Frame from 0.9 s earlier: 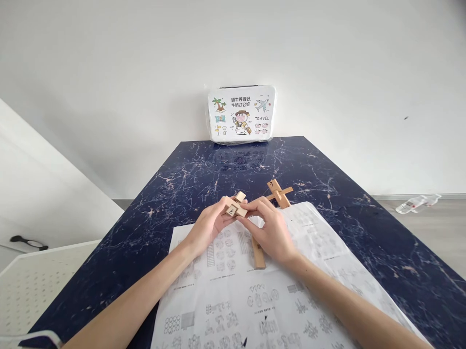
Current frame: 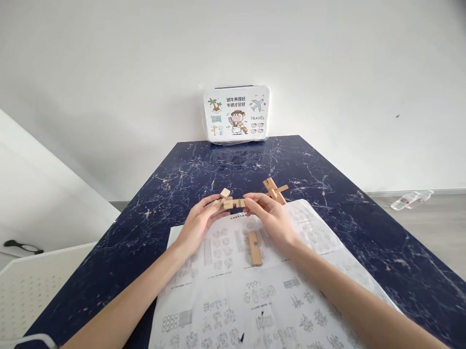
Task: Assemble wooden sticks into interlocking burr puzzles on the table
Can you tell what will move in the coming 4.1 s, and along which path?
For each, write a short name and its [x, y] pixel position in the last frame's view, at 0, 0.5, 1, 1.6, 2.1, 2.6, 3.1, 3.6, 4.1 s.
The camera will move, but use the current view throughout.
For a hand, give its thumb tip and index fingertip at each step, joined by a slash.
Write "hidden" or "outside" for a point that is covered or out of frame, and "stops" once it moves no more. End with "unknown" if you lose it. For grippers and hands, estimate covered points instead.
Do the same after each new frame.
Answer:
notched wooden stick with number mark: [223, 196] [223, 203] [226, 212] [230, 217] [225, 204] [226, 214] [226, 215] [226, 210] [222, 213]
notched light wooden stick: [235, 204] [233, 234] [231, 225] [234, 206] [236, 212] [235, 211] [235, 212] [235, 213] [227, 224]
left hand: [222, 201]/[225, 197] [217, 200]/[224, 201] [225, 207]/[229, 201] [236, 220]/[239, 226] [230, 211]/[230, 197] [238, 224]/[236, 201] [240, 227]/[236, 202] [234, 213]/[236, 205] [231, 211]/[231, 211]
right hand: [246, 199]/[243, 199] [232, 219]/[231, 222] [235, 217]/[230, 205] [240, 209]/[238, 207] [242, 204]/[237, 211] [240, 209]/[241, 220] [239, 207]/[249, 226] [238, 209]/[243, 225] [235, 215]/[240, 228]

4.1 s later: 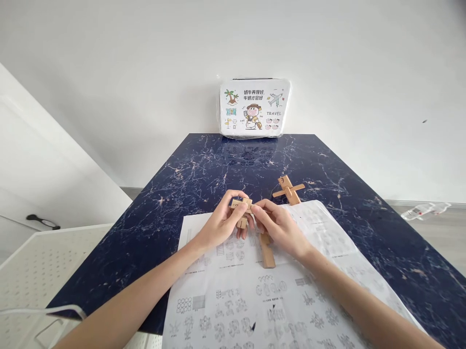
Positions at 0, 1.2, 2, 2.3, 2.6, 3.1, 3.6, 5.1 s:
notched wooden stick with number mark: [240, 204] [233, 190] [237, 191] [240, 193] [237, 192] [240, 194] [251, 205] [288, 215]
notched light wooden stick: [244, 215] [234, 197] [238, 198] [241, 201] [239, 199] [241, 201] [252, 210] [292, 216]
wooden stick with small side notch: [267, 251] [258, 221] [257, 205] [256, 207] [250, 206] [253, 206] [249, 214] [291, 213]
left hand: [249, 203]/[248, 203] [249, 204]/[235, 186] [251, 207]/[238, 187] [255, 210]/[242, 188] [253, 207]/[239, 187] [255, 212]/[241, 187] [263, 226]/[253, 197] [255, 227]/[249, 198]
right hand: [253, 206]/[255, 220] [257, 206]/[251, 207] [266, 196]/[256, 200] [261, 201]/[255, 195] [253, 212]/[248, 200] [260, 203]/[251, 203] [256, 212]/[244, 206] [297, 208]/[313, 237]

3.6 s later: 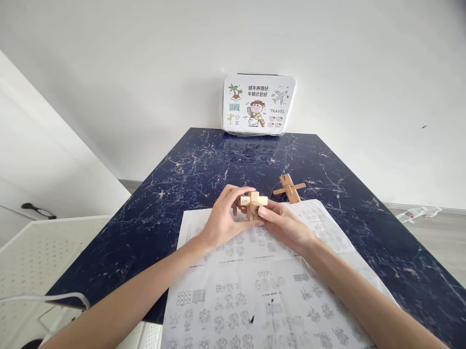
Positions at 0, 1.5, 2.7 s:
notched wooden stick with number mark: [253, 201] [289, 212] [315, 228]
notched light wooden stick: [254, 206] [293, 213] [315, 230]
wooden stick with small side notch: [252, 209] [292, 210] [316, 230]
left hand: [264, 222]/[256, 193] [256, 222]/[250, 194] [197, 269]/[200, 258]
right hand: [259, 208]/[246, 201] [299, 205]/[312, 234] [322, 277]/[324, 296]

